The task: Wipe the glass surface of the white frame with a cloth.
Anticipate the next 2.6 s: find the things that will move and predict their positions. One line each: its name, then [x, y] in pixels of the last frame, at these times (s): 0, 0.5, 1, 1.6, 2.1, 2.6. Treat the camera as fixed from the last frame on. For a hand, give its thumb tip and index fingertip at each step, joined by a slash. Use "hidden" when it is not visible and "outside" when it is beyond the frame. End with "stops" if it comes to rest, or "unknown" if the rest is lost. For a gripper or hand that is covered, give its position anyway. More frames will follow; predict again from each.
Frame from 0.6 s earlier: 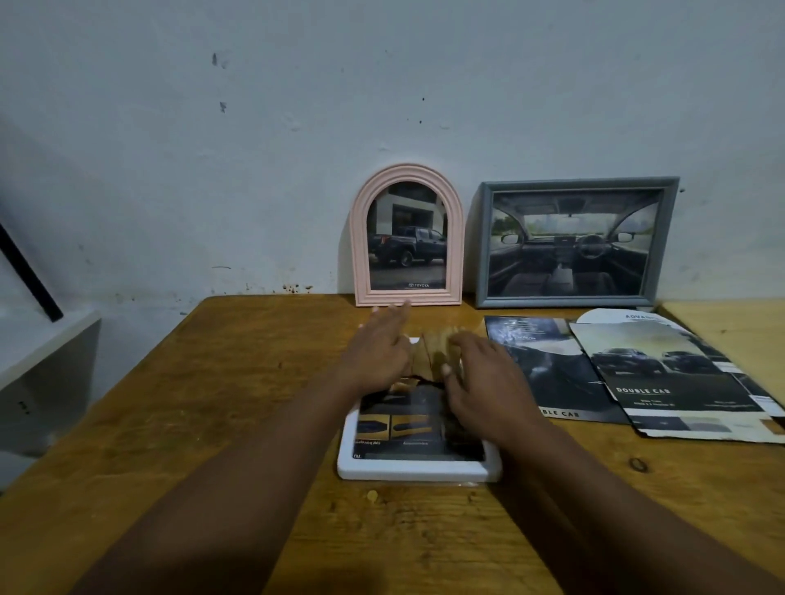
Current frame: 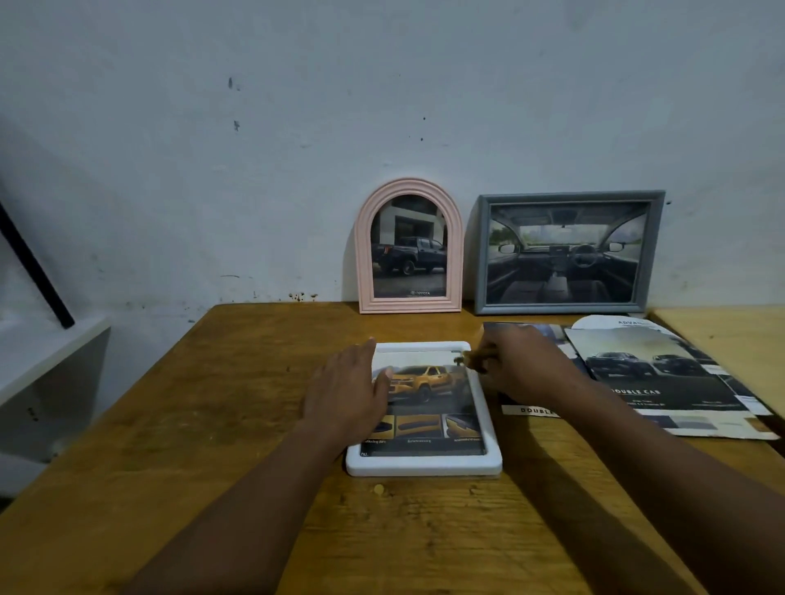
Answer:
white picture frame with yellow truck photo: [422, 406] [420, 407] [355, 305] [301, 274] [287, 254] [297, 256]
brown cloth: [473, 363] [522, 456] [522, 456] hidden hidden hidden
left hand: [387, 367]/[373, 338] [387, 374]/[371, 352] [336, 309]/[299, 272] [293, 304]/[237, 253] [278, 266]/[241, 238] [294, 272]/[262, 242]
right hand: [484, 361]/[477, 357] [444, 388]/[460, 361] [384, 322]/[399, 273] [332, 318]/[341, 272] [309, 284]/[314, 251] [315, 293]/[322, 261]

